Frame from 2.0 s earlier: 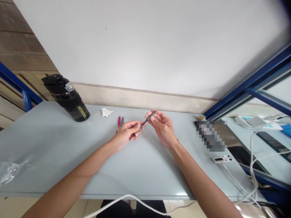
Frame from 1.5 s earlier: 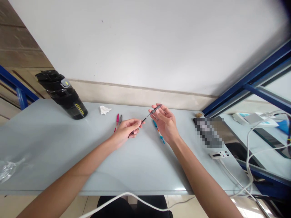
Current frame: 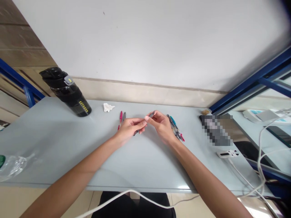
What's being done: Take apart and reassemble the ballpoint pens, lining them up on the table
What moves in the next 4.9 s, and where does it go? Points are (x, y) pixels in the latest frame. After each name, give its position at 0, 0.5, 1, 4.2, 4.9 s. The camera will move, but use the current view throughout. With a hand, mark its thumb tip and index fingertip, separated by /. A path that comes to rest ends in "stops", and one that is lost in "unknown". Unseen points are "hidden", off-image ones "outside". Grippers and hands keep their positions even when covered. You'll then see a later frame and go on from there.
gray ballpoint pen: (145, 124) (145, 124) (145, 122) (127, 102) (156, 118)
left hand: (147, 121)/(148, 126) (148, 121)/(149, 124) (148, 122)/(149, 124) (126, 105)/(123, 103) (136, 111)/(134, 110)
right hand: (147, 118)/(150, 120) (151, 115)/(147, 110) (151, 119)/(148, 115) (176, 110)/(181, 109) (162, 107)/(162, 114)

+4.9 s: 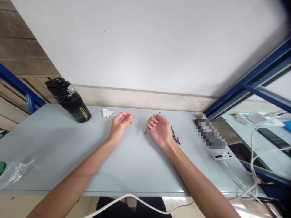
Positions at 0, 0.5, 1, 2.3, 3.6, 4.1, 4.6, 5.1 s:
gray ballpoint pen: (152, 123) (157, 130) (150, 119) (125, 135) stops
teal pen with red refill: (159, 134) (159, 134) (159, 134) (159, 134) (154, 120) (154, 124) (147, 129) (144, 134)
left hand: (134, 117)/(132, 116) (129, 114)/(128, 115) (122, 109)/(121, 111) (126, 124)/(133, 120) (130, 124)/(133, 120) (126, 126)/(135, 120) (137, 120)/(140, 117) (138, 120)/(140, 120)
right hand: (158, 113)/(158, 118) (164, 116)/(165, 126) (159, 111)/(151, 116) (127, 142)/(124, 137) (156, 114)/(155, 118) (153, 114)/(152, 117) (144, 120)/(142, 126) (139, 125)/(135, 133)

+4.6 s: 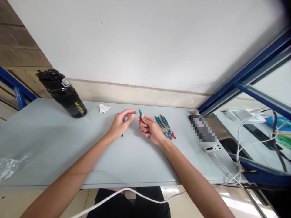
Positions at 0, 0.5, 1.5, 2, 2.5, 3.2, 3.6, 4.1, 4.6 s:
teal pen with red refill: (144, 123) (141, 127) (137, 123) (136, 123) (136, 123) (134, 118) (133, 118) (133, 119) (136, 120)
left hand: (135, 115)/(137, 112) (136, 115)/(138, 115) (133, 111)/(135, 111) (133, 111)/(132, 111) (132, 111)/(128, 112) (119, 103)/(117, 105) (120, 103)/(118, 105) (122, 103)/(120, 105) (129, 107)/(129, 107)
right hand: (141, 115)/(139, 121) (137, 119)/(133, 127) (135, 120)/(133, 127) (135, 120)/(134, 125) (134, 123)/(137, 124) (135, 120)/(136, 123) stops

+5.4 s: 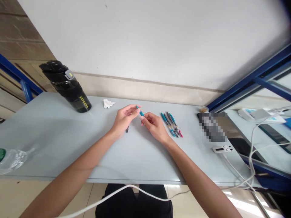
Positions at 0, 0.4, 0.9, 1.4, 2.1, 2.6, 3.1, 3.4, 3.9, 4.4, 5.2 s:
teal pen with red refill: (145, 119) (144, 118) (144, 118) (145, 119) (147, 111) (163, 118) (164, 120) (157, 111) (134, 120) (130, 120) (131, 121)
teal pen with black refill: (168, 125) (168, 125) (168, 125) (168, 125) (168, 125) (168, 125) (168, 125) (168, 125) (168, 125) (168, 125) (163, 114)
left hand: (141, 110)/(141, 108) (142, 110)/(142, 105) (141, 111)/(139, 102) (140, 109)/(138, 108) (138, 107)/(137, 105) (131, 102)/(135, 106) (125, 98)/(129, 105) (117, 96)/(122, 103) (119, 98)/(125, 104) (128, 102)/(130, 106) (131, 118)/(136, 113)
right hand: (140, 117)/(142, 122) (142, 116)/(142, 124) (141, 116)/(142, 123) (140, 117)/(143, 122) (153, 109)/(148, 111) (169, 102)/(169, 113) (172, 105)/(172, 115) (167, 101)/(161, 107) (132, 131)/(130, 118) (131, 133)/(127, 121) (163, 115)/(163, 118)

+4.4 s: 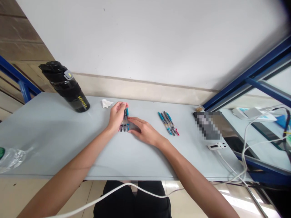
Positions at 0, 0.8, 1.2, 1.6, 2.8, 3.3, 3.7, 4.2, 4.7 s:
teal pen with black refill: (165, 123) (159, 113) (150, 98) (145, 110) (142, 115) (142, 115) (143, 114) (141, 109) (140, 109)
left hand: (126, 101)/(127, 106) (129, 117)/(134, 113) (128, 116)/(134, 112) (129, 116)/(134, 113) (135, 105)/(134, 104) (134, 105)/(132, 106) (135, 105)/(132, 107) (126, 99)/(124, 102) (123, 98)/(121, 100)
right hand: (129, 132)/(125, 120) (160, 113)/(160, 117) (151, 98)/(150, 104) (144, 106)/(144, 114) (140, 111)/(137, 120) (141, 112)/(139, 119) (141, 113)/(140, 118) (143, 111)/(141, 115) (143, 112)/(141, 114)

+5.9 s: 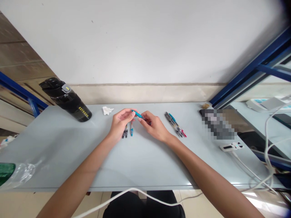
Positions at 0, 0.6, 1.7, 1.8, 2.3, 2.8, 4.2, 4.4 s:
teal pen with black refill: (144, 119) (142, 118) (142, 119) (142, 119) (141, 119) (158, 112) (148, 112) (146, 117)
left hand: (135, 112)/(136, 111) (134, 112)/(136, 111) (133, 112)/(135, 110) (133, 111)/(135, 110) (133, 111)/(133, 111) (137, 114)/(138, 116) (132, 116)/(129, 110) (130, 119)/(130, 111)
right hand: (140, 119)/(142, 121) (140, 118)/(142, 123) (139, 119)/(142, 122) (139, 119)/(141, 122) (139, 118)/(142, 124) (166, 96)/(164, 106) (161, 100)/(152, 107) (143, 116)/(140, 116)

